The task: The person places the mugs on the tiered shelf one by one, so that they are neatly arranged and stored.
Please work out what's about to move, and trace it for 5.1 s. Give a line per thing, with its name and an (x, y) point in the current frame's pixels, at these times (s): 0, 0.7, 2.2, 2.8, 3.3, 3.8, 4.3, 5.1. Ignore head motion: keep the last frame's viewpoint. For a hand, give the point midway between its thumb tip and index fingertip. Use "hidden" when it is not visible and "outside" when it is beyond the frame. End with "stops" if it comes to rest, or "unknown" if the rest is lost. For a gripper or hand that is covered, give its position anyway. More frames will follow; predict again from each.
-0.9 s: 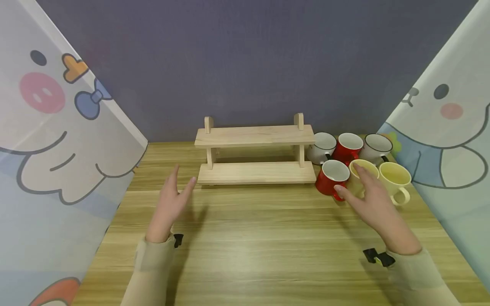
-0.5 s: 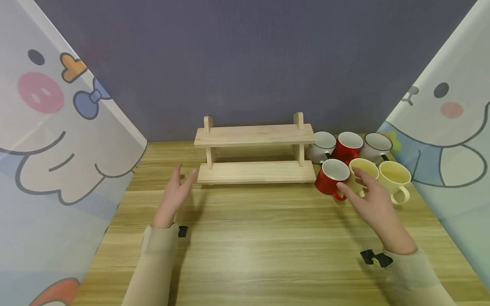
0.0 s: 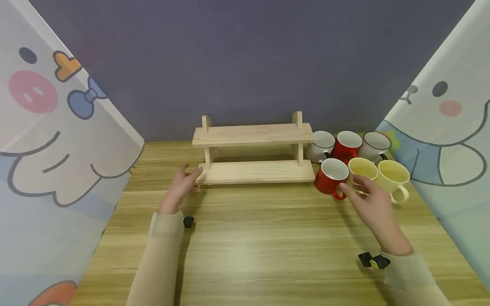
red mug with white interior: (332, 176) (332, 176) (331, 177) (334, 165) (308, 155) (271, 142) (233, 129) (217, 121)
left hand: (189, 166) (202, 172) stops
right hand: (352, 182) (350, 188) (340, 191) (343, 181) (315, 169) (272, 154) (229, 138) (205, 129)

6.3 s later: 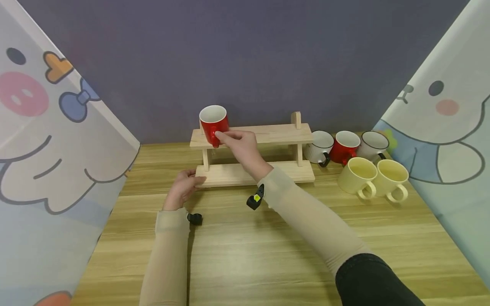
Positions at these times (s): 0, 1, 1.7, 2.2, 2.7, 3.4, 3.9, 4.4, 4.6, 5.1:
right hand: (215, 133) (265, 141) (307, 151) (337, 161) (365, 170) (383, 181) (386, 186) (375, 189) (372, 190) (367, 188)

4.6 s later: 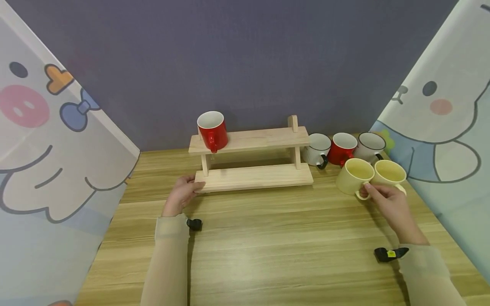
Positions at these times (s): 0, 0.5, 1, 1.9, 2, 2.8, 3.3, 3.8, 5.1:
pale yellow mug: (355, 177) (354, 176) (354, 177) (347, 168) (343, 166) (297, 151) (262, 139) (250, 125) (246, 126)
right hand: (370, 190) (365, 189) (362, 189) (357, 182) (354, 181) (303, 164) (265, 150) (247, 134) (241, 135)

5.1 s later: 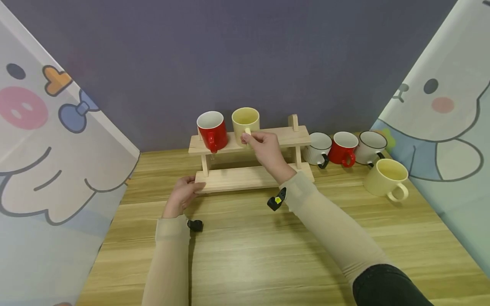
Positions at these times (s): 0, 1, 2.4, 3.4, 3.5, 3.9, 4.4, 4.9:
right hand: (241, 135) (266, 137) (333, 150) (394, 170) (402, 171) (419, 179) (404, 194) (399, 192)

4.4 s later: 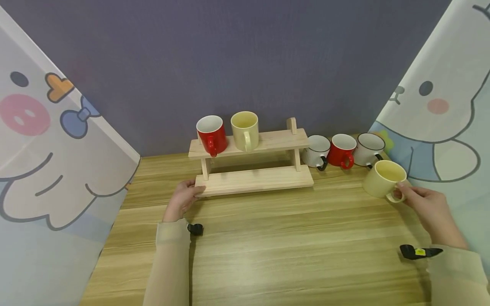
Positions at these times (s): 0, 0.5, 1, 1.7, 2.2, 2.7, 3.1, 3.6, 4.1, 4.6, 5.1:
pale yellow mug: (384, 178) (383, 179) (378, 178) (357, 164) (327, 150) (294, 133) (281, 126) stops
right hand: (402, 194) (397, 193) (389, 190) (368, 177) (336, 161) (298, 143) (283, 131) (276, 131) (277, 132) (295, 132) (321, 139)

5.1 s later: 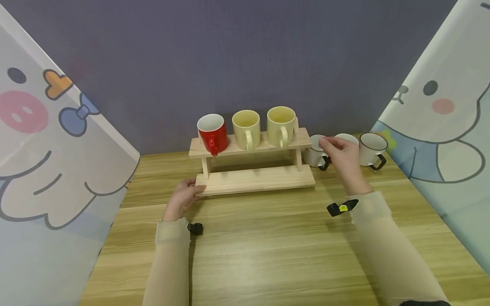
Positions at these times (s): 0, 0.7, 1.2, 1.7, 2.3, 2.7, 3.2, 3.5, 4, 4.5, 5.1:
white mug with black rim and handle: (315, 150) (315, 150) (315, 150) (320, 150) (327, 143) (334, 140) hidden hidden hidden (272, 169) (233, 178)
right hand: (324, 139) (332, 157) (326, 160) (323, 159) (330, 150) (335, 146) (339, 147) (336, 153) (313, 168) (279, 183) (237, 194)

